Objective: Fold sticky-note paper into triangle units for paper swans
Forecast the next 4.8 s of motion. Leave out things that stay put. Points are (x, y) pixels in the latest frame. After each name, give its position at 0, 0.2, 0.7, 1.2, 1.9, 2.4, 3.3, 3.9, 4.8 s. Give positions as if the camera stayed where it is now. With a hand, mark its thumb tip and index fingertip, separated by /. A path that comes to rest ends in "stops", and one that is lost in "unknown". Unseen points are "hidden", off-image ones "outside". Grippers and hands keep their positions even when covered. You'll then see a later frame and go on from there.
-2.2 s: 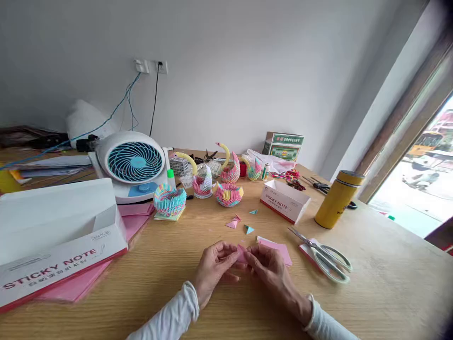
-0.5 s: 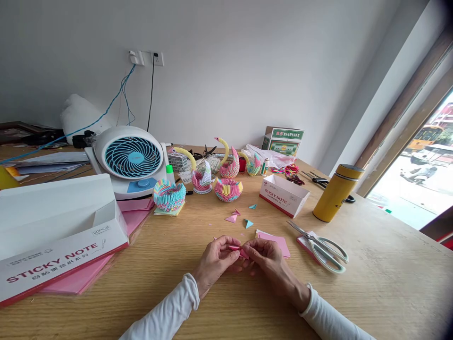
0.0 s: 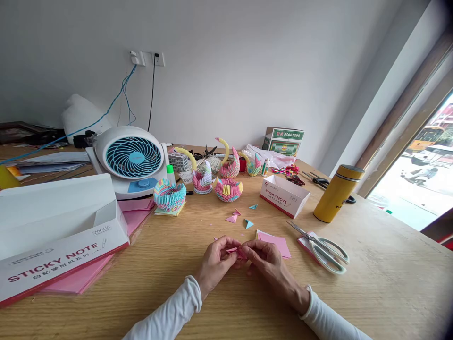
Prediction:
left hand: (244, 252)/(242, 249) (243, 252)/(243, 249) (243, 256)/(244, 249) (247, 251)/(249, 249) (245, 246)/(247, 246) (243, 242)/(245, 245) (245, 245)/(241, 254) (251, 254)/(248, 261) (247, 254)/(243, 270)
right hand: (243, 248)/(237, 257) (241, 254)/(237, 252) (247, 254)/(238, 251) (248, 254)/(239, 253) (248, 244)/(244, 245) (250, 247)/(243, 250) (248, 248)/(242, 253) (247, 246)/(242, 247) (245, 248)/(242, 256)

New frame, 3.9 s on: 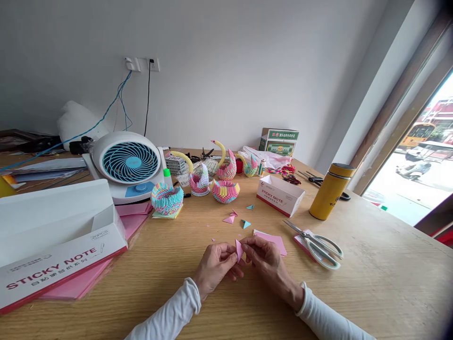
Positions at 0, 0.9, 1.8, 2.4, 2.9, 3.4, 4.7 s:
left hand: (246, 253)/(244, 260) (243, 253)/(240, 269) (244, 249)/(240, 257) (243, 251)/(243, 254) (241, 252)/(241, 257) (243, 253)/(240, 260) (243, 254)/(240, 261)
right hand: (242, 245)/(238, 247) (240, 248)/(239, 256) (242, 247)/(239, 253) (242, 250)/(242, 252) (241, 252)/(243, 258) (241, 254)/(243, 260) (242, 252)/(242, 254)

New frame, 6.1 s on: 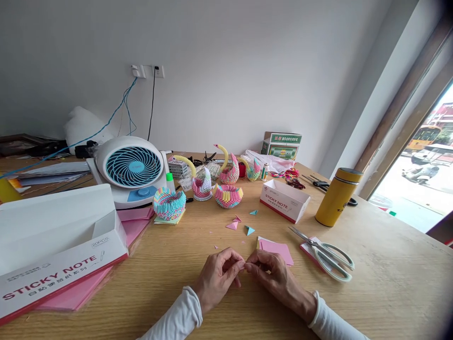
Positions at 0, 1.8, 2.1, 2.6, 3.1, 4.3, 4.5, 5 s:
pink paper triangle unit: (244, 264) (238, 217) (247, 219) stops
pink sticky-note sheet: (276, 250) (276, 250) (276, 250) (276, 250) (273, 249) (259, 251) (252, 240) (250, 245)
left hand: (245, 261)/(244, 269) (236, 217)/(238, 218) (226, 228)/(229, 221) (232, 236)/(240, 224) (235, 240)/(245, 231) (250, 246)/(250, 256) (244, 241)/(243, 249) (247, 244)/(250, 245)
right hand: (246, 263)/(247, 273) (254, 260)/(251, 262) (268, 247)/(264, 238) (271, 261)/(264, 235) (272, 260)/(264, 235) (260, 241)/(257, 236) (257, 241)/(255, 246) (258, 244)/(258, 252)

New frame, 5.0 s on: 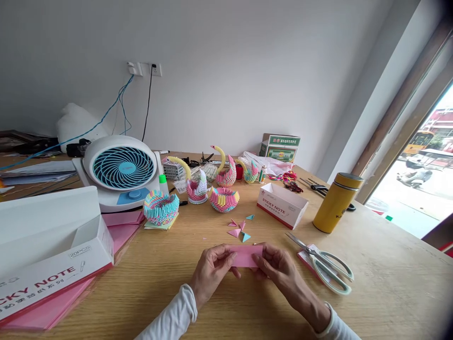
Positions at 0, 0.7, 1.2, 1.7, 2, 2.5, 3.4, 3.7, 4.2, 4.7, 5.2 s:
pink sticky-note sheet: (245, 256) (245, 255) (245, 255) (246, 257) (246, 258) (246, 264) (246, 271) (247, 264) (250, 264) (250, 270) (246, 260)
left hand: (241, 254)/(245, 256) (234, 255)/(238, 254) (246, 257)/(248, 256) (246, 259)/(247, 260) (247, 261)/(246, 259) (251, 270)/(253, 276) (256, 280)/(254, 287) (255, 278)/(250, 284) (249, 269)/(248, 265) (255, 274)/(245, 281) (248, 264)/(244, 273)
right hand: (253, 255)/(254, 264) (257, 260)/(253, 256) (252, 260)/(252, 262) (254, 260)/(254, 250) (255, 260)/(254, 249) (252, 263)/(252, 248) (247, 269)/(247, 255) (253, 260)/(252, 246) (256, 258)/(256, 245) (256, 257)/(256, 244) (252, 261)/(251, 266)

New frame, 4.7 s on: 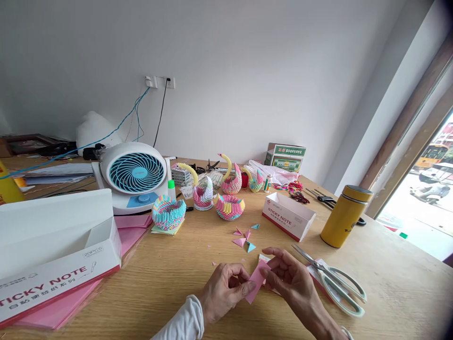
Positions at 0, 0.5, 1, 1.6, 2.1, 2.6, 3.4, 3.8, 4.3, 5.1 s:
pink sticky-note sheet: (257, 280) (252, 271) (253, 282) (249, 271) (246, 284) (249, 281) stops
left hand: (262, 285)/(251, 293) (255, 274)/(250, 284) (260, 285)/(250, 294) (256, 275)/(250, 281) (254, 271)/(249, 282) (248, 264)/(246, 274) (256, 274)/(253, 283) (260, 283)/(252, 292) (256, 273)/(250, 280) (257, 275)/(251, 278)
right hand: (263, 268)/(263, 254) (259, 271)/(257, 277) (259, 269)/(263, 284) (251, 281)/(254, 295) (247, 292)/(259, 304) (251, 287)/(259, 302) (254, 281)/(258, 298) (255, 275)/(256, 286) (255, 274)/(254, 280) (257, 267)/(255, 271)

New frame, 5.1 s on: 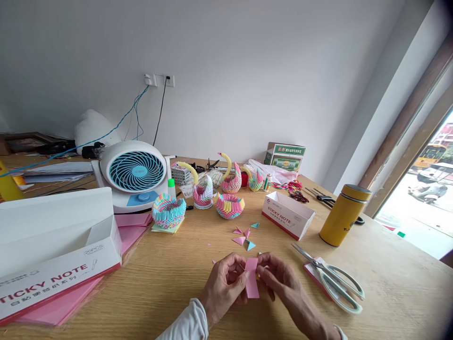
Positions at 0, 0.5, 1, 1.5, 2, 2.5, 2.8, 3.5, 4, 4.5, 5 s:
pink sticky-note sheet: (251, 277) (251, 283) (252, 284) (252, 285) (252, 285) (252, 286) (252, 286) (252, 286) (252, 286) (242, 263) (253, 274)
left hand: (256, 273)/(251, 276) (255, 278)/(249, 280) (254, 279)/(250, 281) (254, 279)/(250, 281) (254, 280)/(250, 282) (255, 280)/(250, 282) (255, 282)/(250, 283) (255, 283)/(250, 283) (254, 281)/(250, 282) (245, 260)/(240, 265) (255, 271)/(251, 271)
right hand: (257, 265)/(255, 268) (240, 202)/(236, 202) (233, 200)/(231, 202) (234, 202)/(232, 204) (234, 202)/(232, 205) (232, 202)/(230, 204) (232, 202)/(229, 205) (228, 201)/(228, 204) (226, 200)/(225, 203) (241, 235)/(245, 249) (254, 269)/(254, 273)

